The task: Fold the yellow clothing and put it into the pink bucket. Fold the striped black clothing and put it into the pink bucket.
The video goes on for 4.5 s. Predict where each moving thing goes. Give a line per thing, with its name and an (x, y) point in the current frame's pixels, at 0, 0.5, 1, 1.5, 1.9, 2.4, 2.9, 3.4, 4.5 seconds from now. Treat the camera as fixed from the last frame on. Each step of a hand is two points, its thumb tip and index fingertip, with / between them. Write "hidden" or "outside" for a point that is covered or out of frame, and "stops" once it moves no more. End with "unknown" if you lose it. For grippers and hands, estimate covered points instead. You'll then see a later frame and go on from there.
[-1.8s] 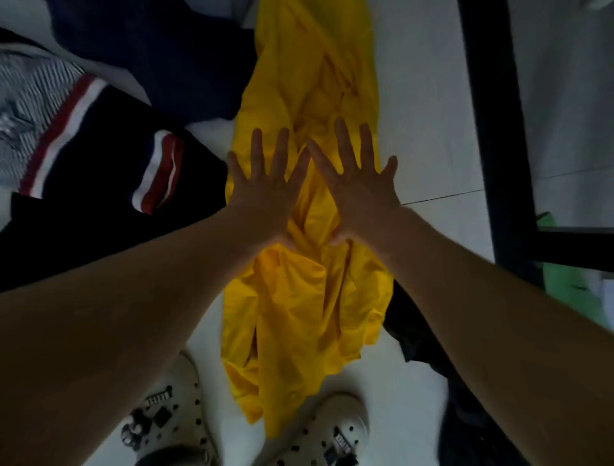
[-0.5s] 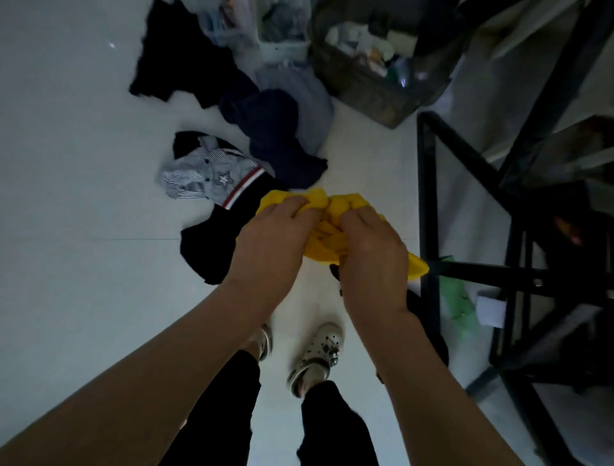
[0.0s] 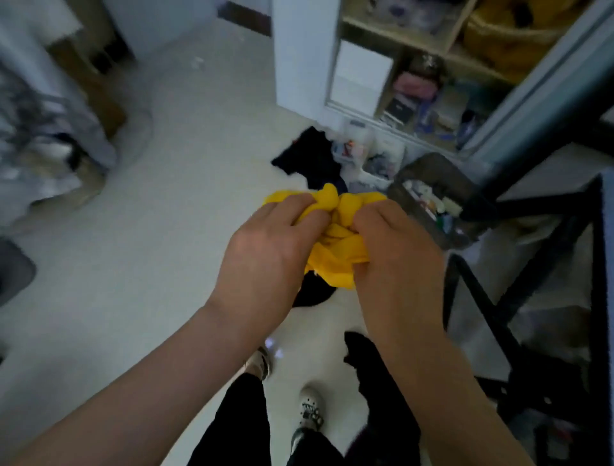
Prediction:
yellow garment: (333, 235) outside outside outside outside outside stops
left hand: (310, 239)/(323, 219) outside unknown

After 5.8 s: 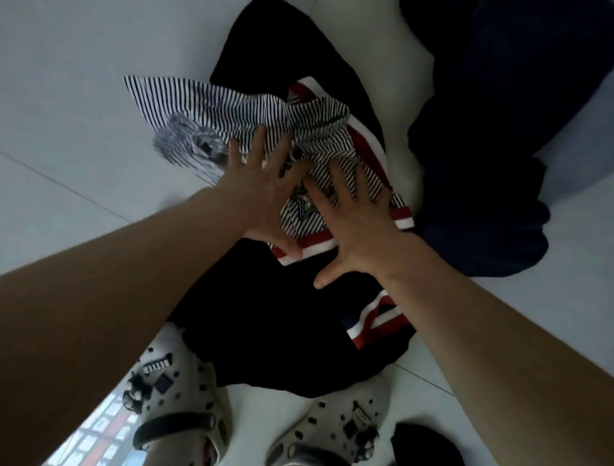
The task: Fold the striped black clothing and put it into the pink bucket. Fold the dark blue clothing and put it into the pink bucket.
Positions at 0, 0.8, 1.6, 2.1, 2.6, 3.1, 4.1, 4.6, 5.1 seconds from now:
black garment with striped panel and red-white trim: (293, 226) (295, 287) hidden hidden hidden hidden outside outside hidden
left hand: (304, 252)/(309, 151) (282, 282)/(293, 271) unknown
right hand: (315, 283)/(310, 176) (321, 289)/(319, 276) unknown

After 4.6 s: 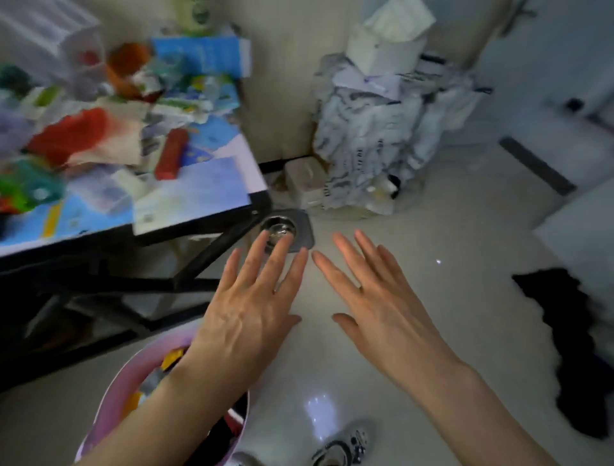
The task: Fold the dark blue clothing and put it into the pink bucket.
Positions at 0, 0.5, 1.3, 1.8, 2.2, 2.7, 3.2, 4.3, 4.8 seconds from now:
dark blue and gray garment: (585, 389) (585, 389) (585, 389) (585, 389) (585, 389) (585, 389) (585, 389) outside outside
left hand: (288, 331)/(298, 256) outside outside outside outside outside (579, 374)/outside outside outside
right hand: (336, 320)/(321, 252) outside outside outside outside outside (581, 381)/outside outside outside

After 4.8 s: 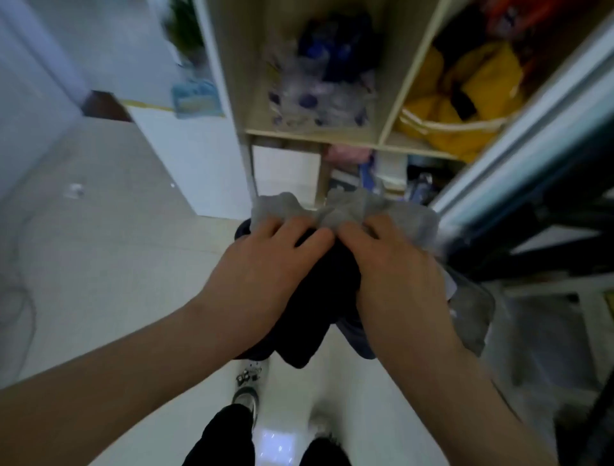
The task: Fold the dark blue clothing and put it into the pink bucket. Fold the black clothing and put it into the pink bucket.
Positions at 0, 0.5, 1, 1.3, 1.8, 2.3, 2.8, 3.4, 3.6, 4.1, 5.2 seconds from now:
dark blue and gray garment: (326, 269) outside hidden hidden hidden hidden hidden outside stops

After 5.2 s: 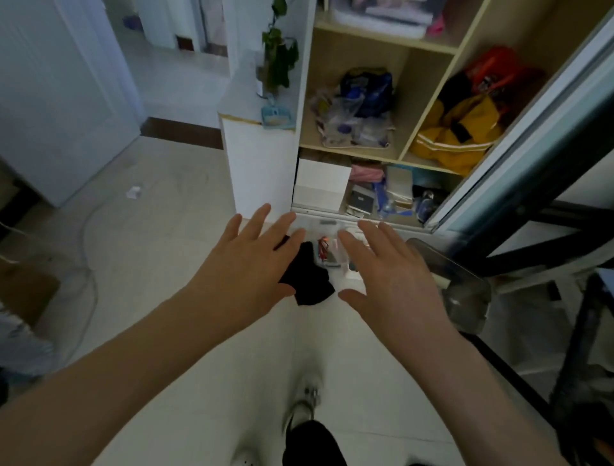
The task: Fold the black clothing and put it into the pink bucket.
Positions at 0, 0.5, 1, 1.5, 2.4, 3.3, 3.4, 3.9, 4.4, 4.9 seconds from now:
black garment with red patch: (307, 274) (307, 274) (307, 274) (307, 274) (274, 209) (153, 196) (123, 232) outside hidden hidden
left hand: (293, 290)/(300, 229) (292, 213)/(297, 187) (282, 251)/(292, 237) (280, 280)/(292, 261) (267, 200)/(268, 200) (115, 185)/(120, 177) (71, 227)/(74, 217) unknown
right hand: (347, 309)/(349, 248) (329, 226)/(327, 195) (298, 257)/(300, 238) (296, 281)/(296, 261) (282, 202)/(279, 195) (149, 139)/(149, 140) (111, 174)/(106, 167) unknown

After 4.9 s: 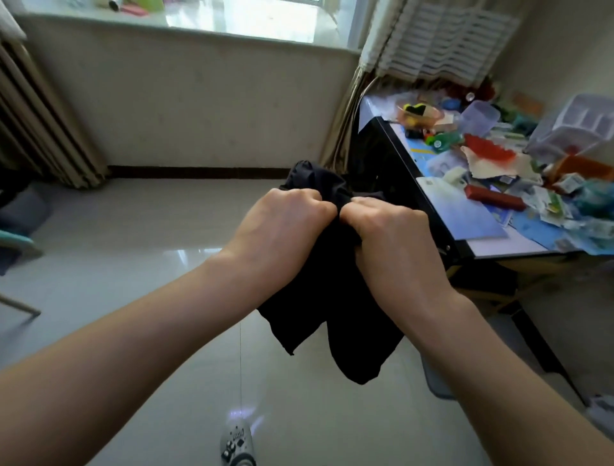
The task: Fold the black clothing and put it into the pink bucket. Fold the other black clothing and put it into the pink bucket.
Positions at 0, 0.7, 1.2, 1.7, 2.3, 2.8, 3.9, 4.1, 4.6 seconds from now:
black garment with red patch: (331, 274) (323, 160) (313, 168) (315, 214) (311, 227) (311, 227) hidden hidden hidden
left hand: (312, 223)/(323, 225) (312, 107)/(319, 108) (304, 109)/(309, 114) (307, 160)/(315, 162) (296, 147)/(302, 132) (250, 117)/(234, 89) outside outside outside
right hand: (353, 230)/(351, 239) (334, 105)/(334, 103) (322, 115)/(318, 110) (324, 165)/(318, 164) (316, 140)/(308, 131) (269, 113)/(246, 94) outside outside outside

